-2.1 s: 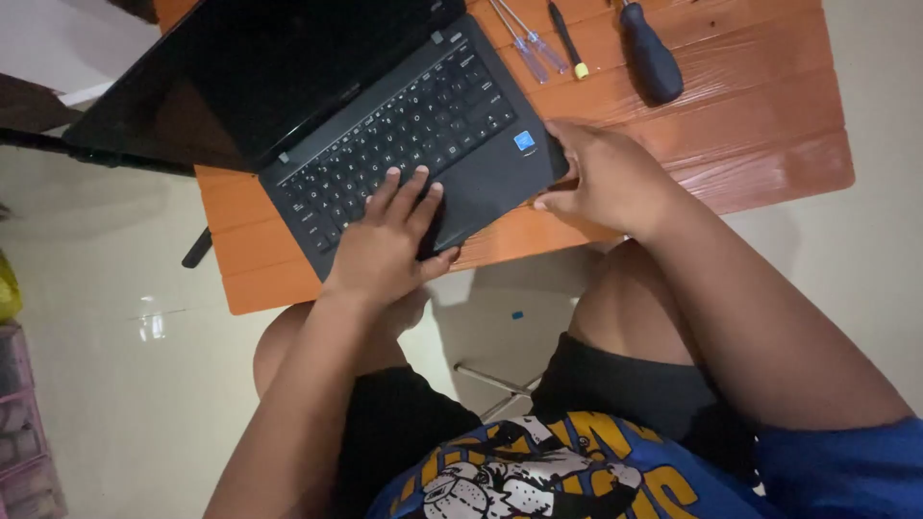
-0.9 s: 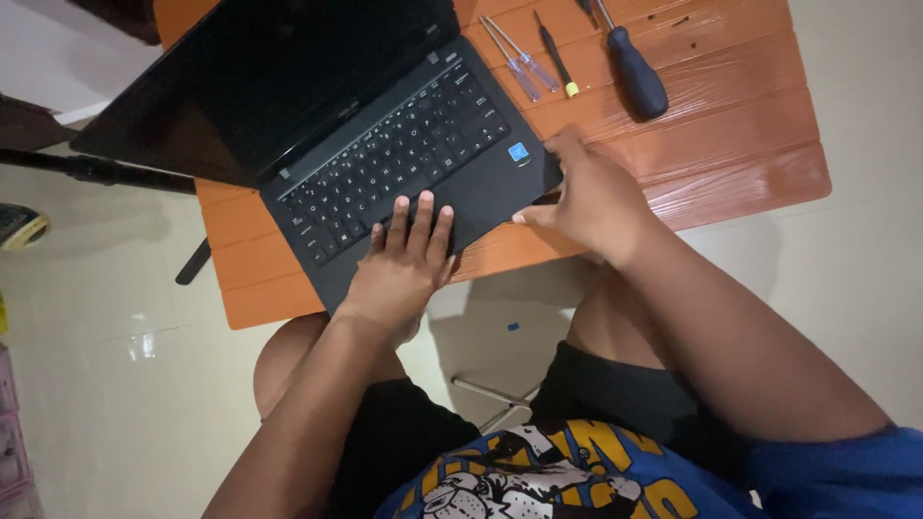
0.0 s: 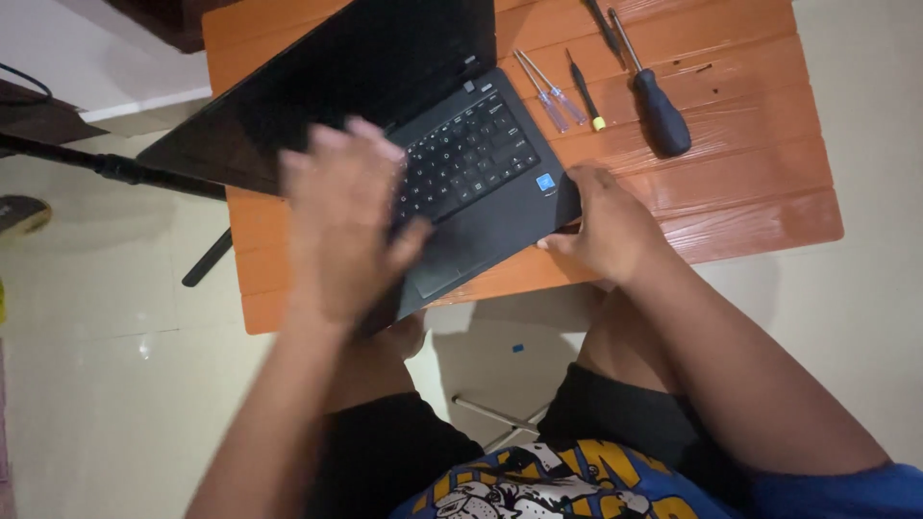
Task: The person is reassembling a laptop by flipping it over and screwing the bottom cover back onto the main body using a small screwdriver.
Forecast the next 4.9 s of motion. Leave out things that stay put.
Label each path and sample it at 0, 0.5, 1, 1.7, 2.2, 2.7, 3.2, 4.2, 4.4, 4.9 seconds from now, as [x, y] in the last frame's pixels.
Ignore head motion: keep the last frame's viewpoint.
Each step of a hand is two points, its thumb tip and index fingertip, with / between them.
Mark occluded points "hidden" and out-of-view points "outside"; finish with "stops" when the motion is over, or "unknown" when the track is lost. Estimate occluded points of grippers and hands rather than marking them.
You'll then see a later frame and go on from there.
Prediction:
black ASUS laptop: [404, 156] [386, 164] [398, 156] [400, 161] stops
left hand: [420, 227]/[389, 146] [316, 216]/[230, 206] [216, 189]/[257, 183] [387, 229]/[342, 208] [490, 263]/[465, 210] [511, 306]/[493, 273] [468, 291]/[470, 270] [469, 287]/[468, 280] [471, 285]/[467, 280] [471, 276]/[467, 265]
right hand: [544, 244]/[563, 188] [533, 243]/[557, 172] [536, 184]/[554, 173] [544, 185]/[552, 160] [600, 210]/[572, 211] [619, 199]/[567, 217] [651, 193]/[563, 226] [570, 217]/[539, 238] [547, 247]/[565, 243] [503, 260]/[501, 176]

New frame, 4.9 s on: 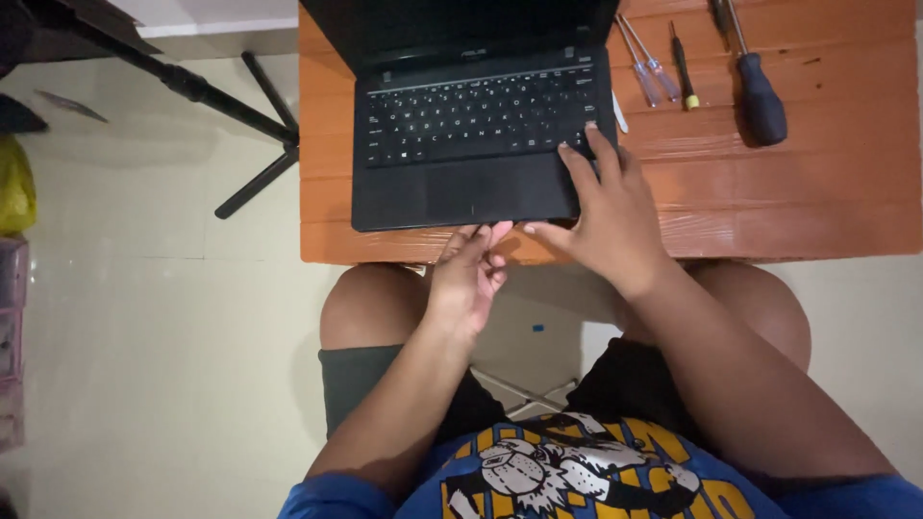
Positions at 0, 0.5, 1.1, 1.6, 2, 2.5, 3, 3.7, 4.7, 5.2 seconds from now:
left hand: [488, 233]/[489, 222] [490, 226]/[487, 225] [513, 222]/[509, 218] [524, 222]/[526, 214] [522, 217]/[529, 214] [530, 223]/[537, 208] [550, 228]/[558, 209] [551, 227]/[556, 209] [550, 226]/[553, 207] [539, 212]/[553, 213]
right hand: [527, 226]/[565, 147] [538, 225]/[569, 148] [538, 221]/[573, 149] [542, 220]/[571, 152] [538, 213]/[570, 150] [585, 184]/[622, 147] [604, 171]/[611, 164] [581, 222]/[619, 162] [586, 219]/[600, 161] [589, 224]/[602, 157]

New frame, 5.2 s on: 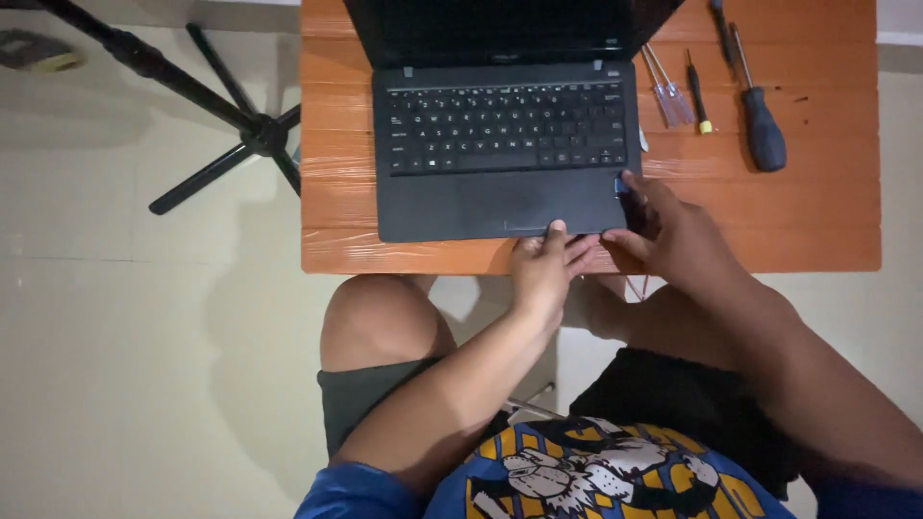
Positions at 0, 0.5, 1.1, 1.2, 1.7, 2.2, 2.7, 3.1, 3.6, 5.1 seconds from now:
black ASUS laptop: [506, 104] [504, 96] [507, 98] [501, 99] [510, 130] [519, 142] [509, 145] [509, 157] [507, 147] [839, 177]
left hand: [559, 225]/[568, 226] [567, 226]/[587, 232] [449, 111]/[404, 83] [451, 117]/[402, 86] [347, 81]/[369, 90] [410, 108]/[380, 96] [413, 142]/[373, 128] [414, 150]/[372, 145] [410, 118]/[394, 129] [695, 200]/[616, 61]
right hand: [612, 239]/[626, 174] outside outside outside [694, 40]/[670, 32] [629, 202]/[625, 176] [600, 231]/[598, 206] [583, 246]/[597, 195] [580, 241]/[593, 168] [665, 184]/[672, 183]

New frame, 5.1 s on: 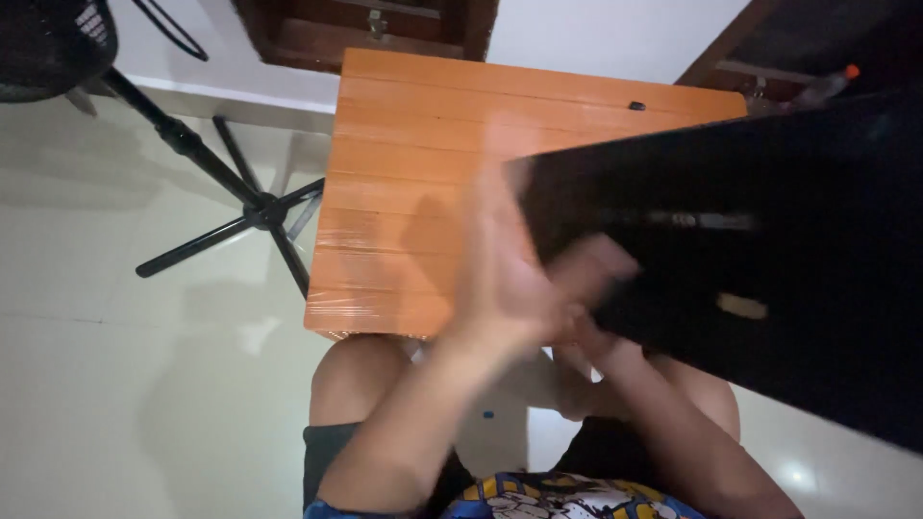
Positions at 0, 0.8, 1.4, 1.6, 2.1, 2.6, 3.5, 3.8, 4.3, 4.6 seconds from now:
black ASUS laptop: [736, 259] [611, 210] [486, 243] [490, 232] [491, 227] [490, 230] [492, 232] [495, 231] [502, 230] [504, 230]
left hand: [629, 257]/[575, 168] [423, 161]/[415, 184] [389, 171]/[366, 183] [419, 187]/[383, 173] [437, 197]/[404, 170] [426, 195]/[399, 176] [435, 190]/[404, 177] [442, 201]/[410, 171] [430, 245]/[408, 183] [424, 247]/[395, 215]
right hand: [616, 266]/[622, 266] [814, 242]/[748, 177] [600, 246]/[588, 244] [587, 245]/[582, 236] [566, 254]/[589, 232] [561, 255]/[594, 237] [590, 240]/[598, 245] [601, 235]/[594, 233] [612, 237]/[609, 242] [619, 238]/[614, 240]

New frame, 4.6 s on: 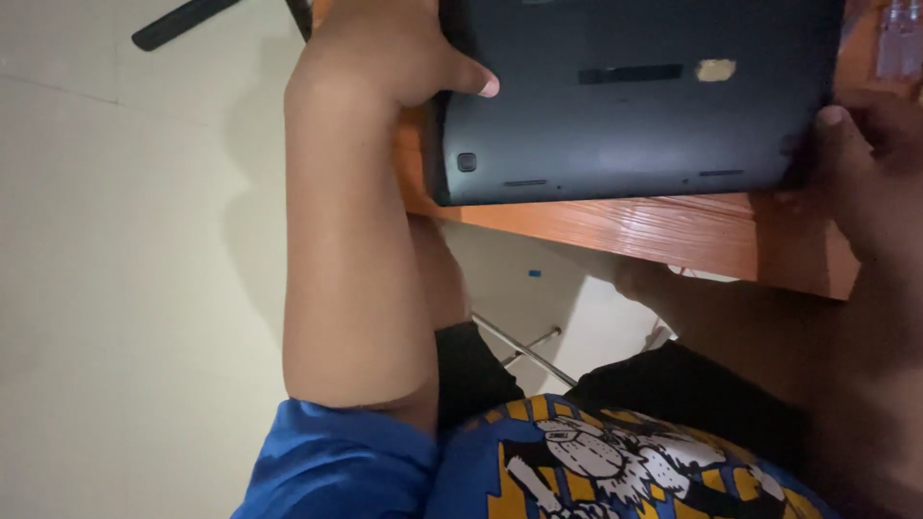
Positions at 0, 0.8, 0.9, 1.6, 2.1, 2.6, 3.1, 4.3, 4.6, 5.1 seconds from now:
black ASUS laptop: [632, 69] [628, 63] [626, 67] [618, 66] [620, 66] [619, 67] [619, 66] [626, 64] [631, 64] [628, 44]
left hand: [489, 91]/[449, 14] [457, 165]/outside [456, 166]/outside [452, 160]/outside [453, 160]/outside [451, 164]/outside [455, 156]/outside outside outside outside
right hand: [834, 111]/[817, 111] [819, 112]/[818, 98] [811, 119]/[812, 105] [823, 112]/[801, 108] [806, 131]/[802, 106] [796, 138]/[808, 103] [812, 135]/[799, 110] [810, 127]/[800, 100] [832, 114]/[802, 130] [882, 150]/[814, 84]

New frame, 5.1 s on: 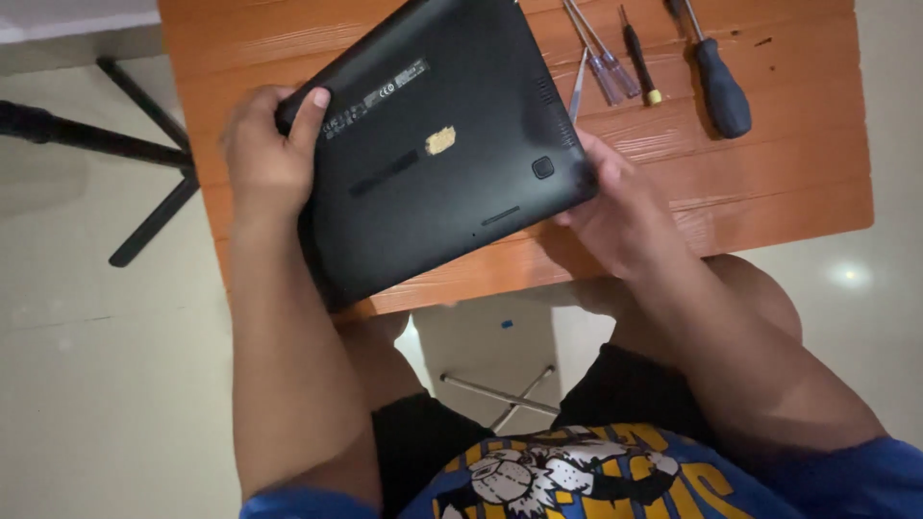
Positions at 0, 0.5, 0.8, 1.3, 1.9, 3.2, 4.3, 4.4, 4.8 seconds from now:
black ASUS laptop: [418, 161] [459, 166] [500, 193] [369, 5] [350, 173] [406, 163] [404, 158] [405, 158] [400, 168]
left hand: [318, 95]/[300, 101] [336, 128]/[328, 146] [413, 177]/[415, 169] [361, 121]/[358, 106] [110, 183]/[179, 142] [302, 166]/[235, 207] [302, 167]/[248, 225] [302, 170]/[237, 216] [311, 184]/[264, 221]
right hand: [589, 174]/[547, 141] [637, 102]/[610, 88] [669, 62]/[624, 80] [589, 203]/[565, 126] [532, 154]/[513, 104] [503, 148]/[530, 83] [530, 117]/[536, 70] [565, 100]/[573, 78] [643, 92]/[641, 106]

